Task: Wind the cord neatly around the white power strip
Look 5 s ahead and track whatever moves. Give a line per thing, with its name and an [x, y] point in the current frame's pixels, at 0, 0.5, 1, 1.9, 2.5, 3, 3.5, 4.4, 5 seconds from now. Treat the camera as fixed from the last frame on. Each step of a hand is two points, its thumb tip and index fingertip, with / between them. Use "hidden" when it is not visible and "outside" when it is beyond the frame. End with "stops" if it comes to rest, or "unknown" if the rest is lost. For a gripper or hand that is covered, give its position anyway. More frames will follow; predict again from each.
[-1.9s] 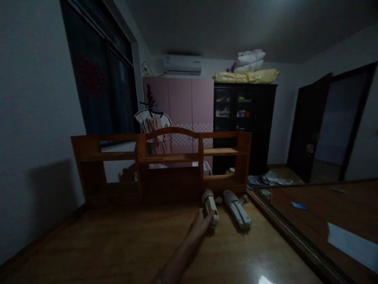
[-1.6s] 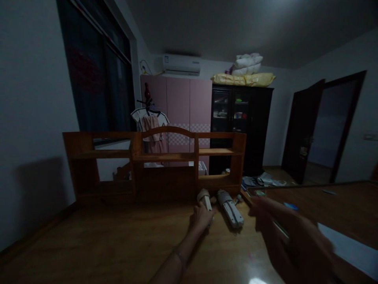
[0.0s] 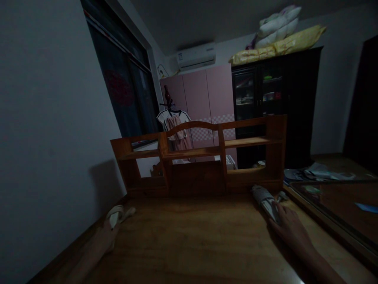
white power strip with grey cord: [268, 204] [263, 205] [204, 219] [129, 210] [132, 214] [136, 209] [139, 206] hidden hidden
right hand: [272, 218]/[274, 204] [270, 219]/[268, 204] [210, 232]/[209, 215] [122, 220]/[125, 211] [217, 202]/[221, 211] [235, 201]/[243, 214] [227, 208]/[235, 221] [226, 208]/[235, 221] [221, 209]/[228, 222]

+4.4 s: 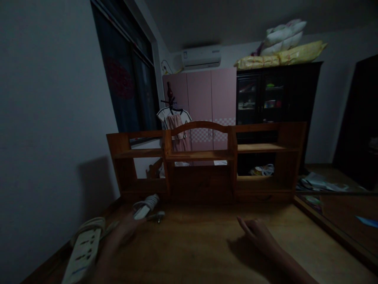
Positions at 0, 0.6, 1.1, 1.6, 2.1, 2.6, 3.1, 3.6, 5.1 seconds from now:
white power strip with grey cord: hidden hidden [223, 234] [213, 235] [217, 234] [218, 231] [218, 231] [220, 231] [224, 235]
right hand: [239, 222]/[249, 237] [234, 223]/[241, 239] [240, 219]/[227, 225] [226, 246]/[219, 221] [226, 236]/[215, 223] [232, 231]/[231, 208] [233, 227]/[229, 209] [242, 221]/[234, 211] [245, 213]/[237, 205]

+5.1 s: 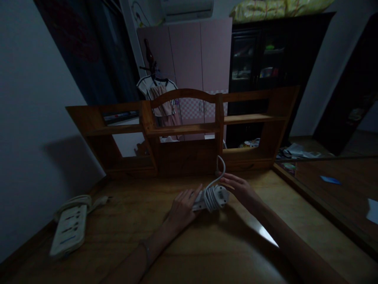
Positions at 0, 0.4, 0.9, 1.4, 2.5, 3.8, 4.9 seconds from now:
white power strip with grey cord: [206, 200] [203, 196] [199, 189] [208, 198] [204, 195] [189, 184] [206, 200]
left hand: [203, 207]/[203, 185] [198, 206]/[198, 186] [197, 201]/[193, 181] [205, 208]/[200, 184] [203, 206]/[193, 179] [194, 193]/[189, 183] [202, 209]/[203, 186]
right hand: [226, 181]/[220, 174] [213, 200]/[217, 178] [226, 179]/[223, 182] [216, 191]/[211, 193] [225, 180]/[220, 183] [212, 207]/[204, 202] [252, 164]/[251, 165]

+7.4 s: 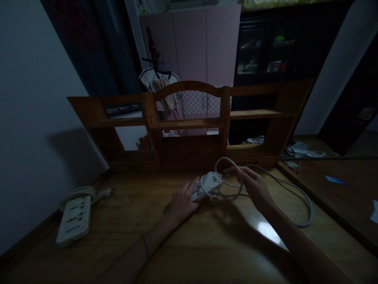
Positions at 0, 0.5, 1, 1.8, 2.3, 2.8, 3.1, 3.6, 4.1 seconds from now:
white power strip with grey cord: [204, 188] [190, 175] [208, 191] [200, 182] [204, 187] [209, 191] [205, 187] [183, 183] [185, 183]
left hand: [199, 199]/[199, 178] [195, 185]/[188, 175] [202, 203]/[203, 180] [200, 194]/[192, 175] [204, 200]/[195, 174] [205, 203]/[199, 176] [204, 200]/[190, 172] [183, 179]/[188, 176] [190, 183]/[184, 171]
right hand: [239, 171]/[234, 170] [238, 173]/[239, 174] [247, 170]/[246, 167] [244, 173]/[242, 169] [224, 184]/[218, 185] [219, 199]/[217, 195] [223, 185]/[222, 185] [226, 184]/[226, 190] [224, 187]/[223, 191]

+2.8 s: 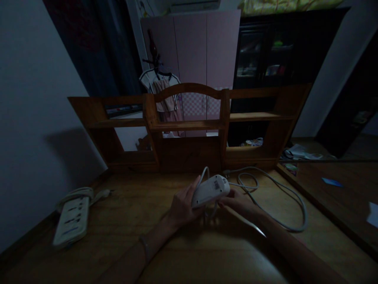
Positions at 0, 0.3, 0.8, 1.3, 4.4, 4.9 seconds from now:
white power strip with grey cord: [209, 192] [205, 189] [183, 184] [185, 185] [191, 165] [190, 181]
left hand: [205, 205]/[199, 178] [203, 201]/[190, 173] [183, 180]/[188, 178] [190, 184]/[184, 172] [183, 177]/[185, 176] [180, 175]/[195, 180]
right hand: [219, 201]/[216, 197] [223, 187]/[222, 186] [226, 185]/[226, 191] [224, 189]/[223, 193] [195, 150]/[194, 153] [190, 168]/[190, 168]

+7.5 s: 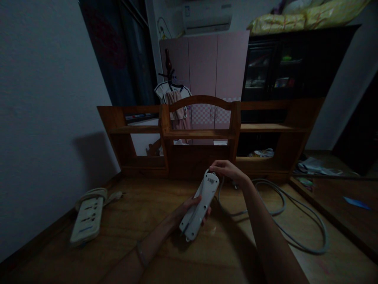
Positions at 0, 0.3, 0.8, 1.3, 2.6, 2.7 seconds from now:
white power strip with grey cord: [201, 206] [195, 199] [183, 186] [185, 187] [208, 197] [208, 198]
left hand: [201, 196]/[210, 204] [195, 187]/[205, 197] [185, 179]/[186, 178] [190, 180]/[185, 172] [209, 210]/[206, 189] [211, 213]/[209, 190]
right hand: [212, 168]/[211, 171] [208, 169]/[203, 171] [200, 180]/[201, 184] [195, 178]/[197, 179] [208, 189]/[216, 180] [208, 189]/[212, 179]

